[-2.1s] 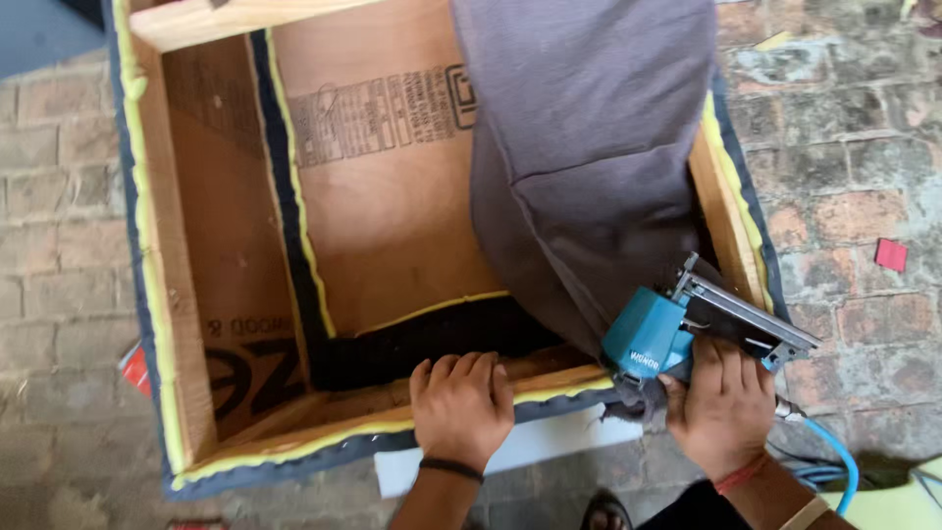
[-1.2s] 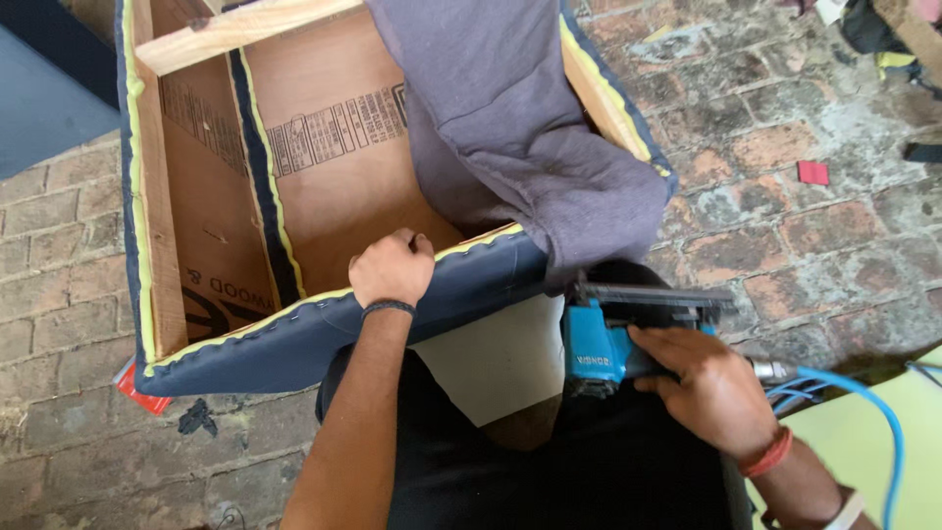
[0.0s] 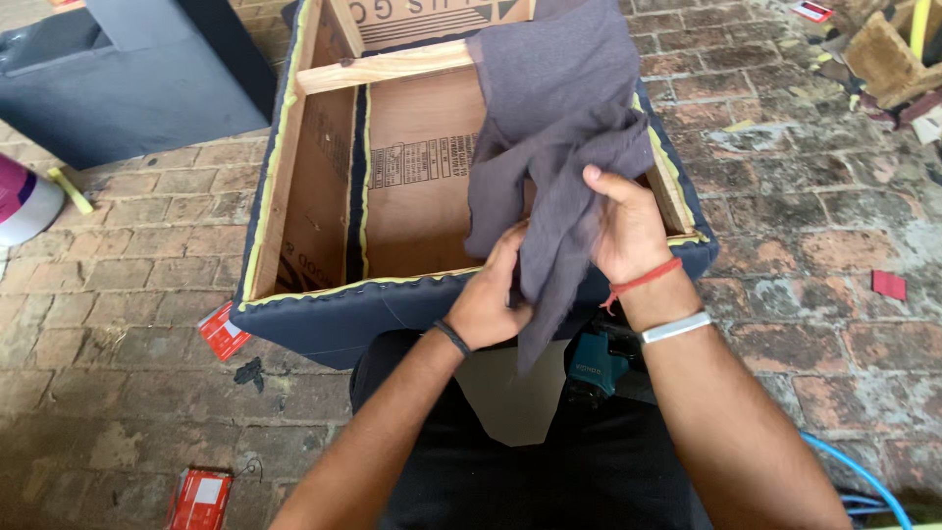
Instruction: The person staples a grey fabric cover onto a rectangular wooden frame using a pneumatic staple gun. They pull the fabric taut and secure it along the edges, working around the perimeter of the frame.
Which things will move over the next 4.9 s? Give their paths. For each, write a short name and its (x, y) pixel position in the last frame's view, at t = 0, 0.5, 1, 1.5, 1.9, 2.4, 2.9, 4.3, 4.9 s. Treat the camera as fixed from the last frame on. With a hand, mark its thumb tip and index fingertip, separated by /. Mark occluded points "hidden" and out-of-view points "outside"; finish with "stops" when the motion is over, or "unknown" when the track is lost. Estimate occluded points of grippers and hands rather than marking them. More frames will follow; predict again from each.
blue pneumatic staple gun: (615, 368) (615, 368) (615, 368) (615, 368) (615, 368) (615, 368) (615, 368) (787, 314) (771, 263)
grey fabric cover: (556, 140) (556, 140) (551, 112) (553, 123) (552, 122) (550, 124) (546, 130) (544, 145) (548, 147)
blue air hose: (861, 474) (861, 474) (861, 474) (861, 474) (861, 474) (861, 474) (861, 474) (881, 509) (793, 447)
left hand: (528, 298)/(536, 224) (501, 212)/(515, 193) (422, 255)/(421, 211) (592, 211)/(596, 199) (590, 207)/(603, 196) (605, 212)/(607, 199) (626, 239)/(636, 209) (662, 252)/(684, 247) (662, 263)/(687, 259)
right hand: (593, 173)/(580, 156) (533, 284)/(515, 263) (622, 161)/(611, 145) (658, 193)/(641, 186) (609, 227)/(621, 210) (616, 237)/(622, 219) (650, 214)/(648, 204) (751, 316)/(751, 319) (744, 267)/(759, 280)

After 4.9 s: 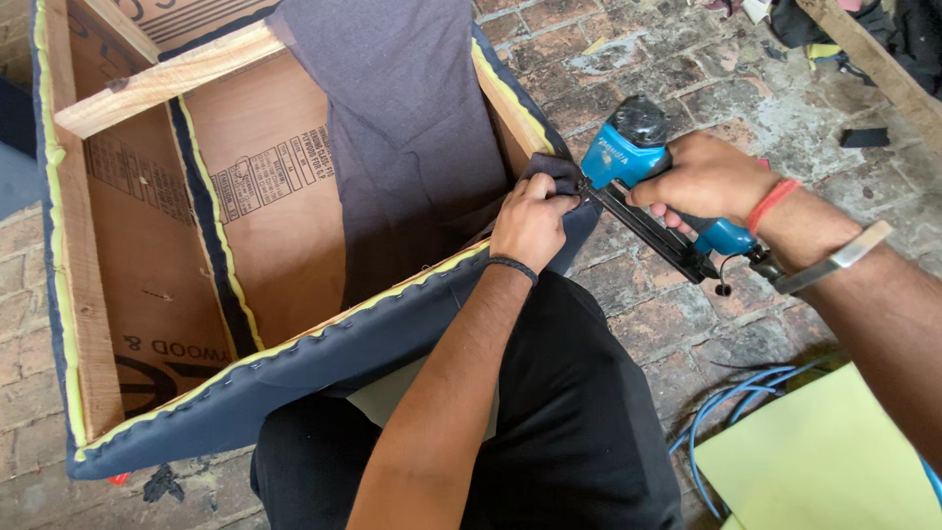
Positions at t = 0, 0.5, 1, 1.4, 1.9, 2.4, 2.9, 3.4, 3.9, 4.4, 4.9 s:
blue pneumatic staple gun: (655, 188) (646, 196) (649, 204) (629, 214) (593, 229) (579, 233) (551, 241) (554, 235) (540, 239) (508, 246) (454, 267)
grey fabric cover: (409, 118) (410, 129) (404, 135) (398, 132) (398, 137) (393, 138) (387, 138) (381, 146) (379, 140) (369, 155) (363, 163)
blue air hose: (729, 405) (719, 410) (709, 424) (703, 424) (698, 435) (687, 447) (665, 451) (667, 450) (695, 431) (613, 470) (605, 499)
left hand: (556, 214)/(579, 202) (524, 209)/(541, 195) (478, 232)/(496, 225) (478, 249)/(493, 246) (472, 239)/(478, 241) (431, 272)/(443, 266) (401, 272)/(413, 259) (395, 286)/(397, 269) (357, 304)/(381, 291) (357, 300)/(380, 289) (359, 295)/(381, 290)
right hand: (632, 198)/(649, 206) (639, 204)/(663, 215) (635, 206)/(654, 220) (623, 220)/(637, 230) (591, 234)/(612, 247) (581, 236)/(604, 248) (557, 244)/(580, 256) (559, 236)/(577, 246) (547, 242)/(559, 246) (523, 247)/(537, 252) (479, 268)/(494, 268)

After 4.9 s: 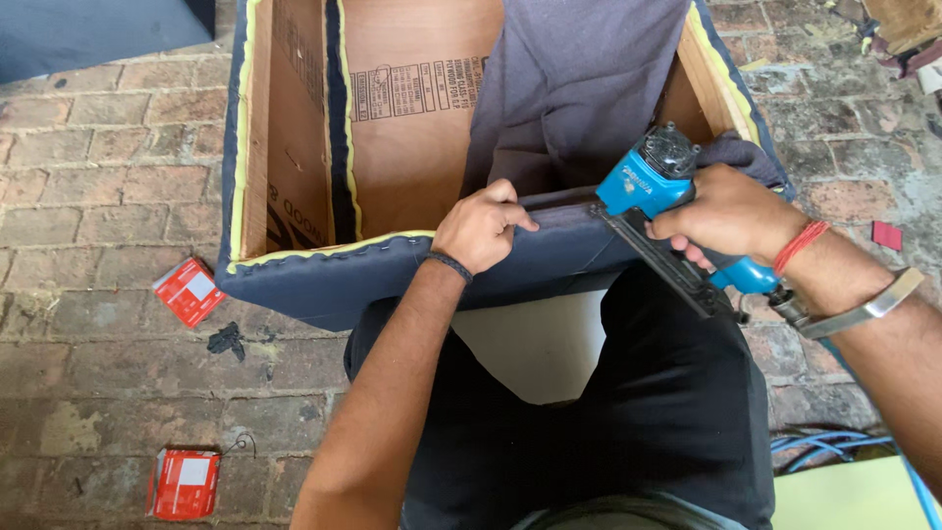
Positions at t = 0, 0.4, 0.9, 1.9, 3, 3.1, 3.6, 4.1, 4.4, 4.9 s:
blue pneumatic staple gun: (670, 213) (636, 218) (630, 216) (533, 223) (478, 221) (463, 222) (415, 224) (375, 229) (382, 230) (353, 232)
grey fabric cover: (571, 96) (567, 93) (551, 93) (539, 96) (492, 103) (485, 101) (475, 110) (465, 104) (438, 106) (428, 113)
blue air hose: (898, 449) (866, 442) (825, 406) (744, 393) (663, 366) (656, 364) (626, 349) (592, 348) (585, 344) (552, 343)
left hand: (508, 223)/(533, 225) (485, 210)/(499, 202) (398, 245)/(411, 239) (393, 234)/(406, 226) (299, 254)/(309, 245) (296, 250)/(308, 239) (301, 247)/(312, 235) (268, 236)/(280, 224) (214, 221)/(212, 224) (240, 259)/(236, 256)
right hand: (653, 232)/(664, 237) (623, 239)/(642, 248) (613, 233)/(624, 241) (525, 243)/(543, 252) (467, 241)/(483, 246) (458, 243)/(475, 247) (420, 246)/(444, 250) (377, 248)/(395, 253) (381, 248)/(395, 251) (348, 251)/(363, 253)

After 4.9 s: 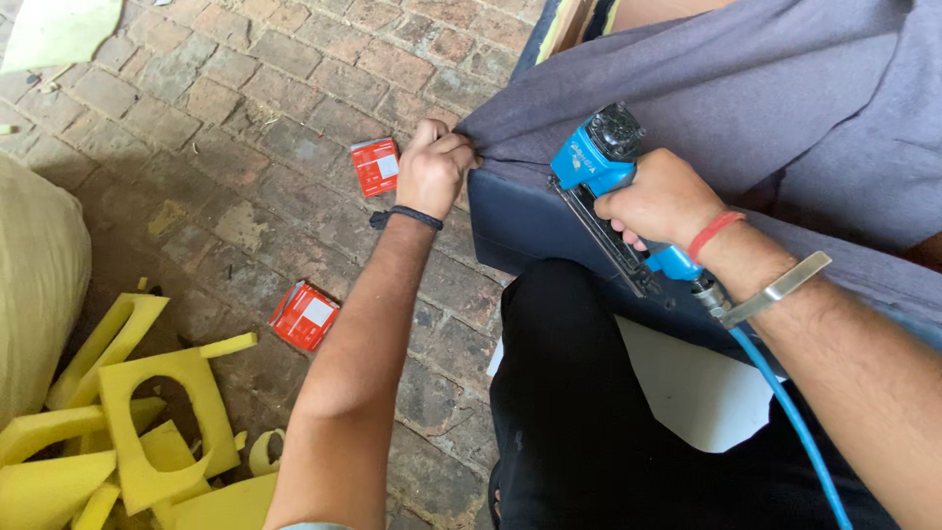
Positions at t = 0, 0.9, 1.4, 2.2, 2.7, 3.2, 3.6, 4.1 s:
blue pneumatic staple gun: (615, 194) (560, 158) (599, 180) outside outside outside outside outside
grey fabric cover: (765, 110) (772, 98) (805, 96) (847, 156) (818, 190) (813, 182) stops
blue air hose: (798, 424) (772, 391) (831, 481) outside outside outside outside outside
left hand: (474, 165)/(474, 160) (467, 148)/(473, 146) (460, 151)/(472, 146) (799, 295)/(780, 257) (843, 299)/(809, 263) (886, 302)/(823, 285) (887, 292)/(824, 291) (872, 267)/(828, 277)
right hand: (598, 211)/(610, 220) (553, 174)/(566, 185) (586, 195)/(611, 211) outside outside outside outside outside

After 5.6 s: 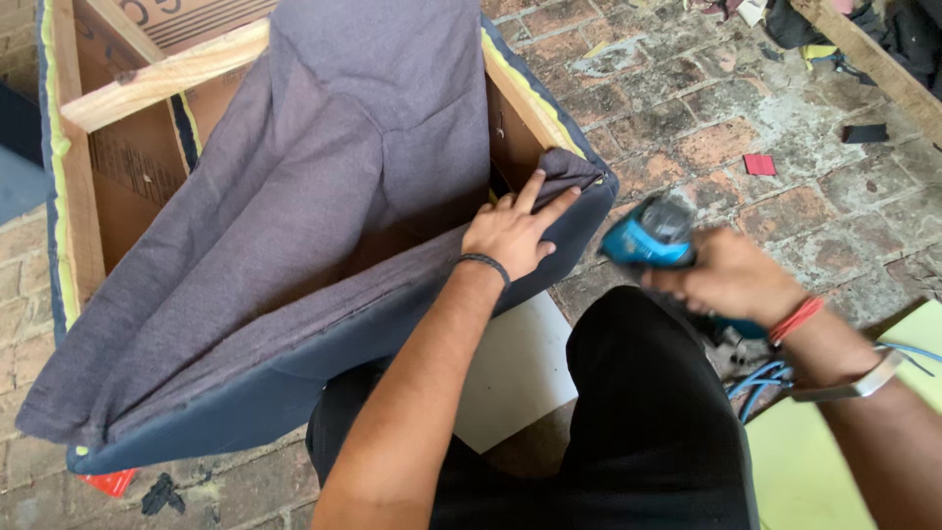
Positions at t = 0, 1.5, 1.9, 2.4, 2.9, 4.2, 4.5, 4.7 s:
blue pneumatic staple gun: (670, 262) (655, 183) (666, 218) (662, 243) (670, 234) hidden hidden hidden
grey fabric cover: (331, 184) (327, 184) (329, 192) (321, 179) (269, 116) stops
blue air hose: (765, 380) (779, 372) (754, 455) (744, 393) outside outside hidden hidden
left hand: (546, 248)/(575, 187) (547, 247)/(576, 194) (545, 249)/(562, 192) (553, 262)/(528, 235) (520, 339)/(479, 309) outside outside outside
right hand: (642, 281)/(667, 284) (653, 195)/(677, 209) (654, 231)/(661, 230) (648, 252)/(656, 252) (663, 266)/(675, 261) outside unknown

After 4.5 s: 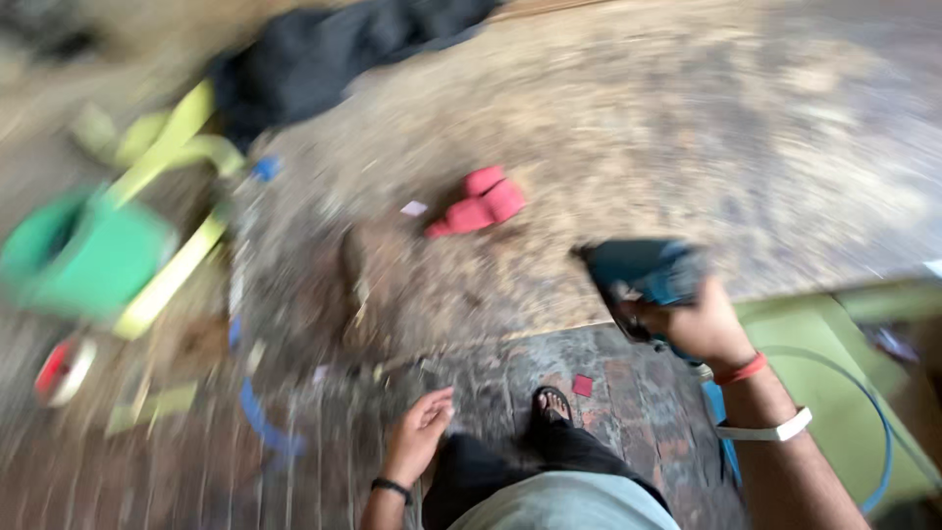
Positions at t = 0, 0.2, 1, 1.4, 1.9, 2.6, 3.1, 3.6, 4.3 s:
blue pneumatic staple gun: (648, 291) (671, 441) outside outside outside outside outside outside outside
blue air hose: (880, 412) outside outside outside outside outside outside outside outside
left hand: (448, 410)/(449, 393) (453, 414)/(466, 397) outside outside outside outside outside outside outside
right hand: (626, 300)/(631, 277) (675, 462)/(670, 418) outside outside outside outside outside outside outside

